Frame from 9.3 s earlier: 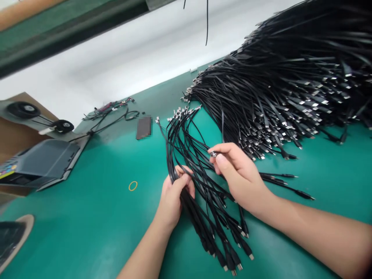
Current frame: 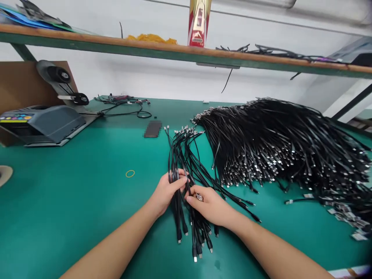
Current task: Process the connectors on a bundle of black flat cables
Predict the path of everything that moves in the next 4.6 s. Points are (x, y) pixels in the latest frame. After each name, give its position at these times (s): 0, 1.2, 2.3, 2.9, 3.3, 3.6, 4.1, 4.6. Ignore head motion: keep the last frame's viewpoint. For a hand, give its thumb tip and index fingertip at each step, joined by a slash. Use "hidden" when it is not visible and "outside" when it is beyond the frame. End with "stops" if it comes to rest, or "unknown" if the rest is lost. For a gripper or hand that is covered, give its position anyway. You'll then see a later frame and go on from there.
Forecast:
bundle of black flat cables: (174, 177) (178, 179) (180, 182) (178, 181) stops
small metal nail clipper: (199, 197) (217, 172) (211, 177) (204, 181) (199, 183) (198, 186) stops
left hand: (188, 176)/(186, 174) (194, 186)/(191, 181) (196, 190)/(192, 187) (194, 186)/(189, 186) stops
right hand: (186, 197)/(191, 202) (208, 166)/(203, 165) (199, 173)/(198, 180) (199, 181)/(197, 184) (196, 187)/(198, 189) (196, 190)/(196, 190) (195, 190)/(195, 189) (194, 190)/(194, 189)

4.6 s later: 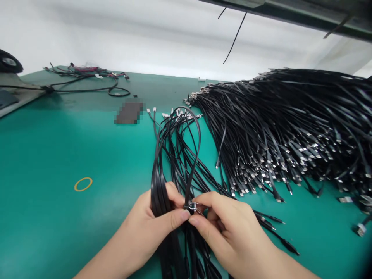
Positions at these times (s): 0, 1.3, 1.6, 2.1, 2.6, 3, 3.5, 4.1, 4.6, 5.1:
small metal nail clipper: (196, 208) (217, 185) (247, 214) (182, 258) (214, 201) (212, 182) (210, 185) (192, 200) stops
left hand: (190, 210)/(180, 210) (191, 211)/(178, 210) (181, 198)/(178, 210) (187, 206)/(183, 197) (193, 211)/(185, 204) (198, 217)/(190, 208) (193, 206)/(183, 205) stops
right hand: (193, 217)/(192, 213) (213, 193)/(211, 191) (237, 221)/(231, 211) (184, 271)/(188, 273) (208, 205)/(198, 205) (208, 189)/(202, 180) (209, 192)/(201, 198) (191, 205)/(189, 207) (191, 206)/(190, 209) (193, 203)/(190, 206)

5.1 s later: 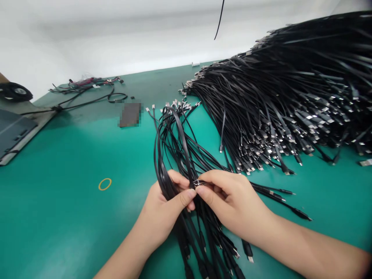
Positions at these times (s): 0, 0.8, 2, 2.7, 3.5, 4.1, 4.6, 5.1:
bundle of black flat cables: (168, 187) (170, 191) (174, 192) (173, 191) (173, 191) (173, 191) (159, 189) (162, 188)
small metal nail clipper: (199, 183) (202, 189) (202, 193) (204, 183) (203, 189) (201, 191) (226, 157) (195, 206)
left hand: (197, 189)/(188, 191) (203, 197)/(192, 196) (203, 201)/(191, 199) (200, 198)/(190, 195) (199, 200)/(191, 199) (200, 199)/(191, 199) (180, 180)/(181, 186) (182, 185)/(181, 181)
right hand: (199, 187)/(197, 191) (205, 190)/(204, 195) (201, 191)/(207, 200) (205, 184)/(205, 186) (202, 189)/(206, 196) (200, 190)/(204, 198) (232, 157)/(225, 161) (201, 204)/(199, 212)

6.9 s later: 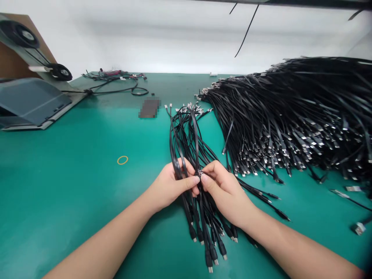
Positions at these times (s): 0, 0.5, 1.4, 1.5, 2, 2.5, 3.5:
small metal nail clipper: (201, 174) (202, 174) (209, 162) (208, 165) (205, 171) (204, 172) (204, 174)
right hand: (201, 175)/(202, 180) (201, 176)/(204, 182) (209, 166)/(211, 171) (209, 167)/(208, 171) (208, 172)/(206, 176) (207, 177)/(203, 173) (208, 179)/(202, 173)

